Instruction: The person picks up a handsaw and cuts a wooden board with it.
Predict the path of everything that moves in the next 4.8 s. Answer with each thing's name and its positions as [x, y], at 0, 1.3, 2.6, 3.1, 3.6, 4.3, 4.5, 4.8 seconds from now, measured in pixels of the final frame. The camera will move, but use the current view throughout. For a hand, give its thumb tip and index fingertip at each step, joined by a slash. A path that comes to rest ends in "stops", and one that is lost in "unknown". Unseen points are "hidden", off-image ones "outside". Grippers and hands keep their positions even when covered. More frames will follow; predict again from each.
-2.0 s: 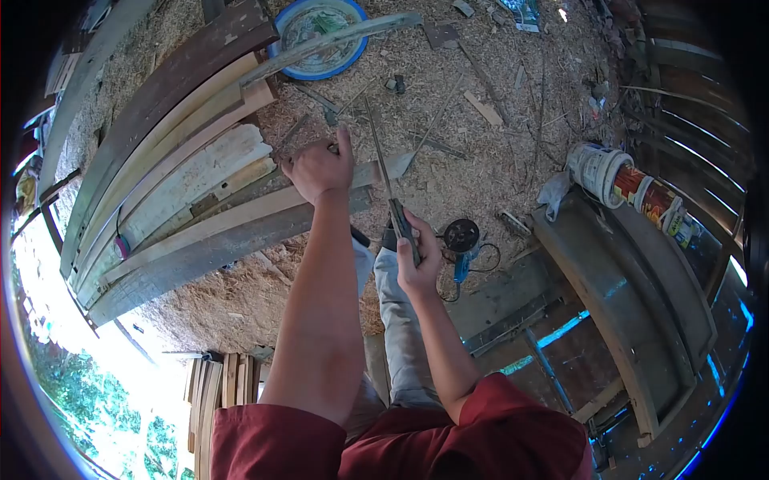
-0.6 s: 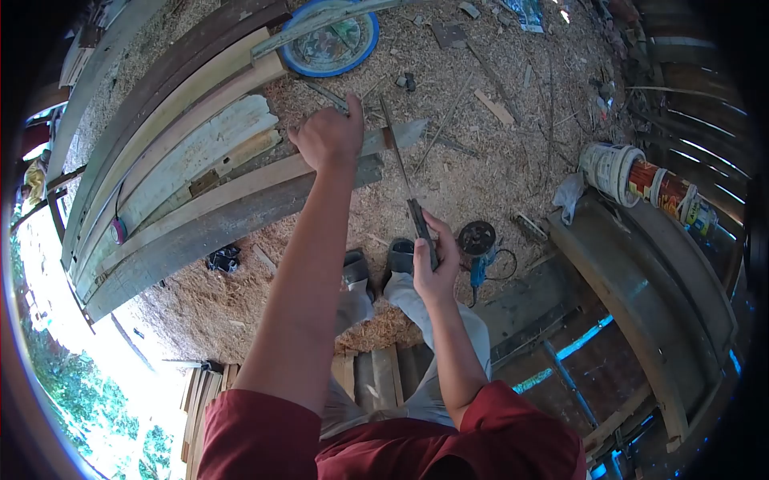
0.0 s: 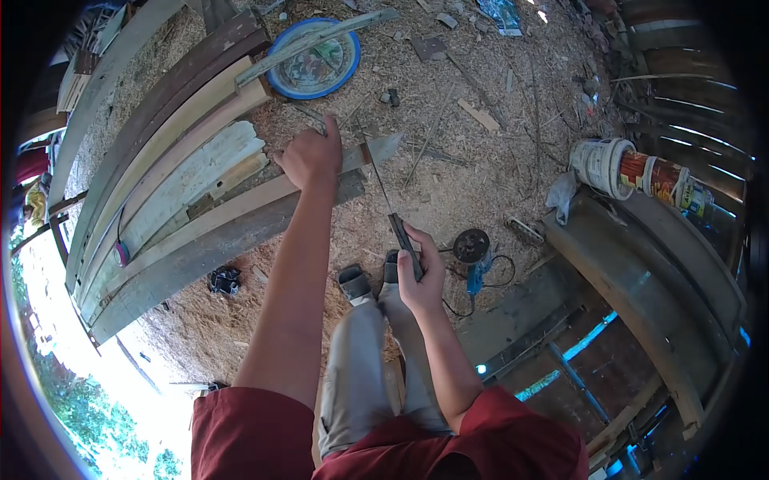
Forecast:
handsaw with dark handle: [388, 204] [381, 188] [384, 194] [387, 202] [388, 216] [380, 184] [391, 217] [382, 192]
long narrow wooden board with pointed end: [238, 206] [240, 203] [244, 203] [244, 203] [249, 201] stops
right hand: [401, 251]/[405, 226] [396, 236]/[400, 211] [397, 245]/[402, 219] [402, 249]/[405, 223] [403, 261]/[405, 237] [393, 235]/[396, 208] [402, 262]/[408, 235] [396, 241]/[400, 213]

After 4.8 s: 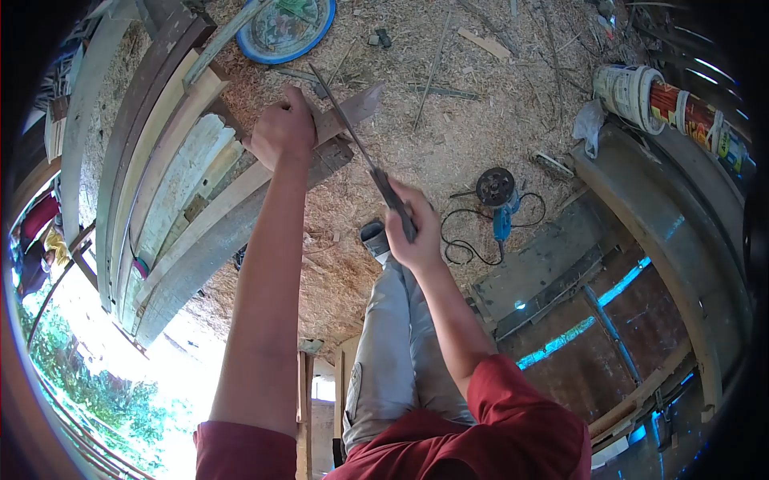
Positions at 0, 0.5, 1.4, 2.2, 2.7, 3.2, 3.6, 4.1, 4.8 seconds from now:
handsaw with dark handle: [367, 160] [378, 178] [381, 187] [366, 156] [373, 166] [378, 178] [367, 161] [372, 173] [366, 164]
right hand: [392, 213]/[392, 181] [398, 228]/[401, 198] [400, 243]/[406, 211] [384, 210]/[392, 180] [394, 219]/[399, 189] [397, 230]/[402, 200] [383, 213]/[391, 183] [393, 225]/[396, 197] [387, 218]/[391, 184]

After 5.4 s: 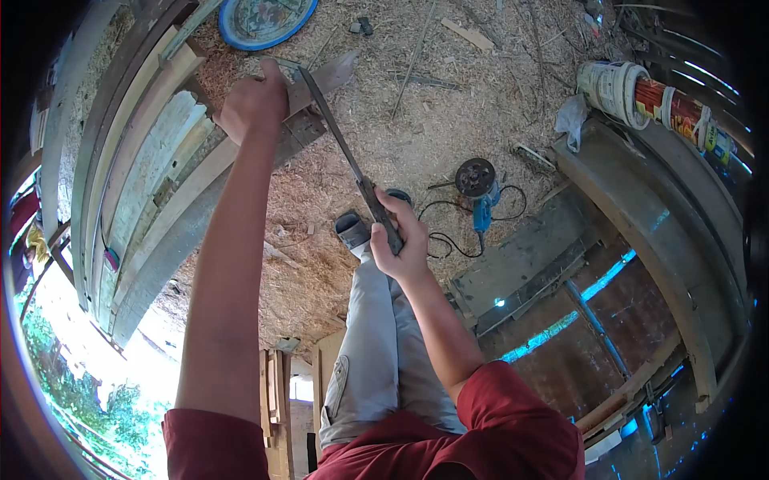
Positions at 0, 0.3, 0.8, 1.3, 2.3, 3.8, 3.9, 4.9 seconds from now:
handsaw with dark handle: [356, 168] [358, 167] [318, 94] [326, 101] [362, 157] [341, 126] [334, 116] [350, 145]
long narrow wooden board with pointed end: [207, 170] [206, 172] [200, 174] [194, 179] stops
right hand: [376, 226]/[380, 190] [382, 227]/[385, 191] [346, 153]/[348, 120] [347, 155]/[349, 125] [381, 212]/[383, 182] [363, 188]/[371, 153] [357, 176]/[364, 142] [372, 202]/[374, 169]

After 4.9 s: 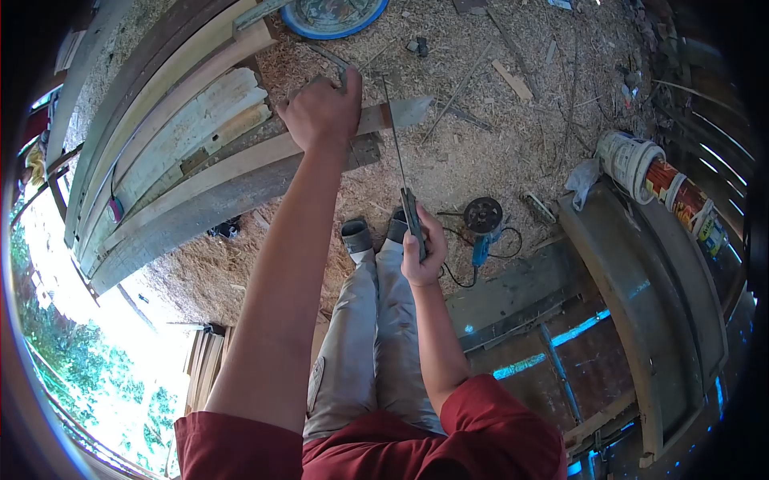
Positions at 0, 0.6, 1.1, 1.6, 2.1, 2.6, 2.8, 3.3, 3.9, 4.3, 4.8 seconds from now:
handsaw with dark handle: [402, 176] [399, 155] [405, 187] [403, 199] [431, 225] [416, 172] [411, 162] [401, 155] [399, 149] [403, 142] [398, 134]
long narrow wooden board with pointed end: [238, 162] [244, 164] [245, 164] [247, 164] [244, 164] [249, 158] [253, 156] [247, 164] [240, 165] [216, 176] [237, 161]
left hand: [352, 71]/[332, 96] [346, 74]/[330, 102] [349, 75]/[330, 98] [350, 74]/[328, 97] [349, 73]/[329, 95] [353, 60]/[339, 71] [361, 64]/[346, 76] [353, 64]/[347, 86] [352, 71]/[347, 95] stops
right hand: [410, 232]/[418, 204] [407, 212]/[415, 181] [411, 236]/[419, 207] [411, 251]/[419, 224] [435, 282]/[442, 251] [421, 224]/[431, 193] [416, 214]/[427, 182] [407, 206]/[419, 173] [405, 208]/[417, 173] [413, 203]/[425, 161] [395, 202]/[408, 161]

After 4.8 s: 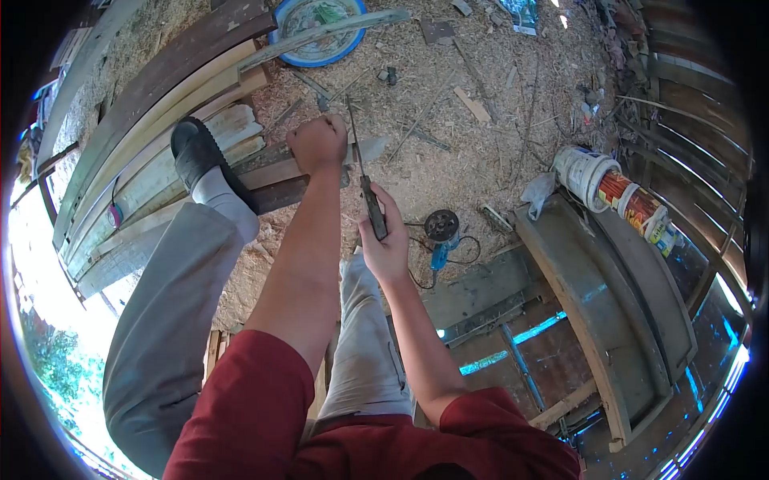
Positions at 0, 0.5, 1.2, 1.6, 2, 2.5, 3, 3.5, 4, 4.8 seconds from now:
handsaw with dark handle: [362, 170] [360, 172] [368, 177] [369, 175] [360, 198] [363, 171] [366, 188] [362, 171] [362, 162] [360, 164]
right hand: [359, 219]/[368, 189] [366, 210]/[373, 186] [370, 219]/[376, 193] [368, 216]/[376, 192] [364, 238]/[367, 210] [370, 212]/[372, 187] [376, 227]/[375, 198] [374, 214]/[374, 193] [376, 205]/[373, 180] [373, 206]/[372, 180]

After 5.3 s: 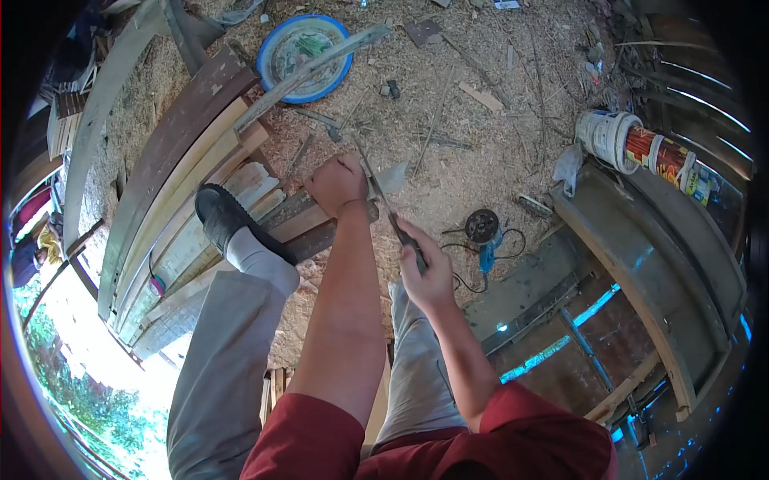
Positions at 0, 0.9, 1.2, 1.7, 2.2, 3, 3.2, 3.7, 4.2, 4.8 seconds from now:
handsaw with dark handle: [387, 206] [393, 215] [385, 203] [384, 201] [385, 203] [378, 185] [379, 195] [388, 197] [398, 212] [384, 197]
left hand: [342, 158]/[343, 169] [340, 154]/[340, 168] [341, 155]/[342, 168] [343, 159]/[344, 172] [342, 162]/[342, 173] [341, 158]/[343, 171] [339, 158]/[339, 160] [337, 167]/[334, 155] [333, 163]/[327, 159] [333, 159]/[329, 166]
right hand: [405, 249]/[403, 220] [410, 258]/[406, 233] [401, 241]/[402, 214] [400, 242]/[400, 217] [402, 243]/[398, 219] [392, 195]/[394, 179] [378, 210]/[381, 194] [396, 238]/[403, 227] [410, 245]/[416, 227] [399, 233]/[402, 219]

